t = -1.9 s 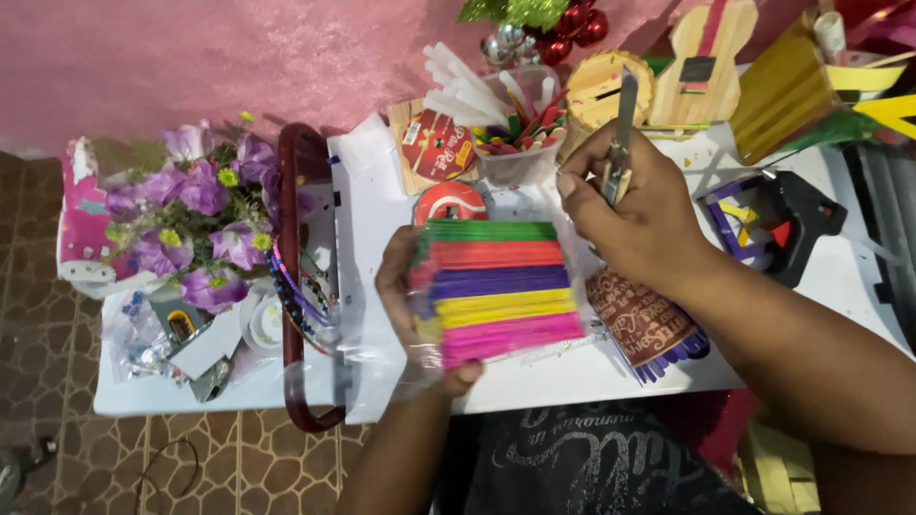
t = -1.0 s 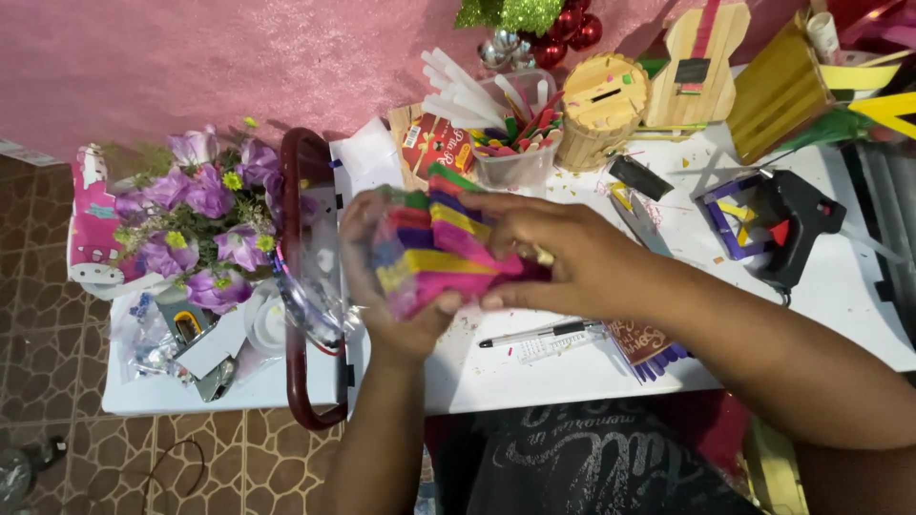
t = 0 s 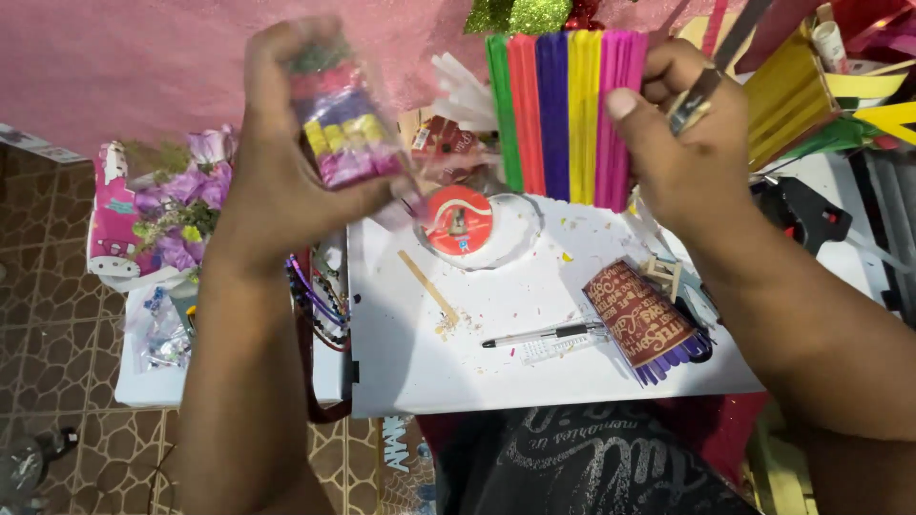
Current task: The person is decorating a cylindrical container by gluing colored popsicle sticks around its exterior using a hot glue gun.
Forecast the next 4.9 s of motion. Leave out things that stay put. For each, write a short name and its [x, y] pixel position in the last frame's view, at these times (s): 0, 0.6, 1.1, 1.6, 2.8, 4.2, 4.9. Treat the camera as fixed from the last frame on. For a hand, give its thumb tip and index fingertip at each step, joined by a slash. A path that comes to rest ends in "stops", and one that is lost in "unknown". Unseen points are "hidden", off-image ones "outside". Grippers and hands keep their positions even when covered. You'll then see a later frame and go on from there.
plastic pack of colored popsicle sticks: [348, 126] [373, 144] [366, 155] [351, 159] stops
bunch of colored popsicle sticks: [567, 117] [610, 144] [606, 160] [581, 182] [479, 216] [486, 218] [485, 223]
metal craft knife: [706, 86] [769, 113] [742, 131] [727, 130] [593, 235] [601, 251] [626, 238]
left hand: [400, 191]/[320, 35] [393, 183]/[374, 83] [361, 191]/[357, 121] [465, 193]/[412, 98] [421, 230]/[502, 170] [410, 213]/[494, 171] [466, 205]/[506, 189]
right hand: [609, 95]/[613, 99] [666, 128]/[662, 119] [659, 142]/[655, 142] [646, 153]/[636, 170] [608, 267]/[563, 198] [625, 287]/[578, 224] [649, 228]/[624, 175]

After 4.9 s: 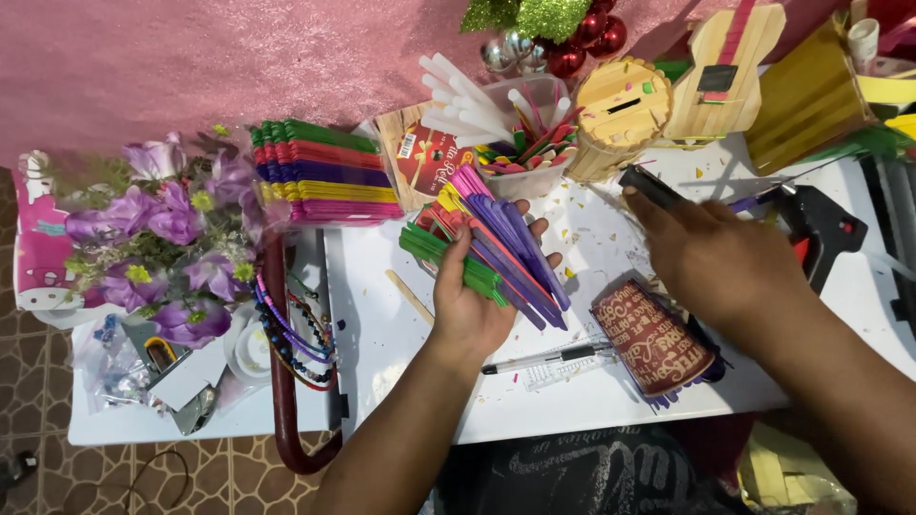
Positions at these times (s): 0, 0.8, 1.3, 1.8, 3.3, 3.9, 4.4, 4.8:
bunch of colored popsicle sticks: [487, 246] [476, 246] [472, 242] [488, 248] [532, 272] [536, 274] [541, 300] [545, 297]
metal craft knife: [644, 264] [670, 247] stops
left hand: [466, 228]/[508, 206] [488, 235]/[505, 205] [499, 243]/[499, 209] [531, 253]/[508, 220] [562, 304]/[533, 233] [569, 291]/[548, 240] [571, 305]/[557, 259] [558, 341]/[554, 267]
right hand: [666, 249]/[638, 189] [525, 267]/[524, 243] [538, 257]/[533, 246] [545, 262]/[541, 249] [532, 366]/[506, 348] [646, 207]/[657, 150] [534, 314]/[513, 291] [524, 342]/[514, 266]

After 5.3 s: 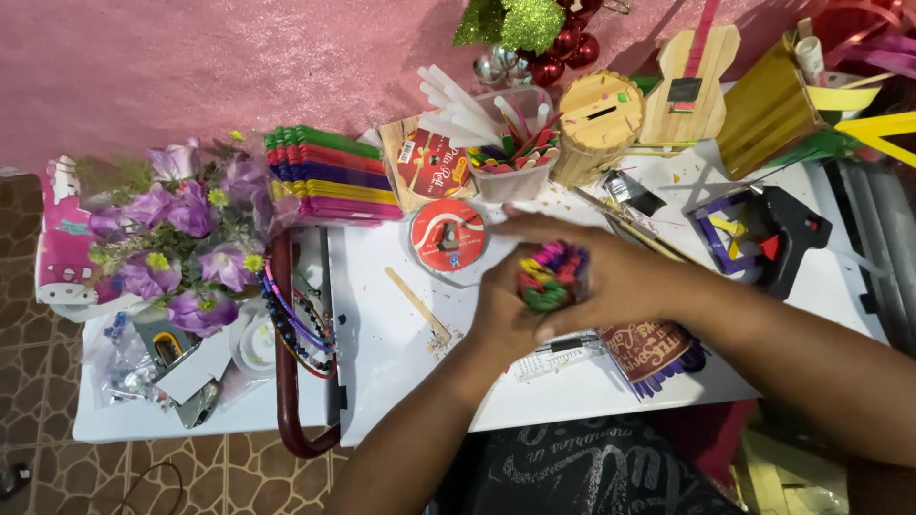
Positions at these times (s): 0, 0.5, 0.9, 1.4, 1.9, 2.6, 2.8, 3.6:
bunch of colored popsicle sticks: [551, 276] [741, 178] [738, 149] [681, 63] [549, 172] [523, 160] [522, 162] [493, 149]
clear plastic tub with glue sticks: [508, 145] [508, 145] [517, 146] [532, 200] [517, 241] [523, 217] [520, 215] [499, 187]
left hand: [579, 301]/[565, 253] [484, 220]/[434, 171] [521, 140]/[416, 66] [537, 234]/[531, 177] [511, 244]/[505, 151] [510, 212]/[494, 136] [524, 201]/[490, 130] [523, 202]/[485, 115]
right hand: [542, 341]/[496, 230] [687, 200]/[688, 176] [691, 151]/[696, 137] [608, 83]/[619, 60] [499, 216]/[498, 183] [522, 197]/[484, 146] [527, 192]/[483, 139] [540, 141]/[483, 109]

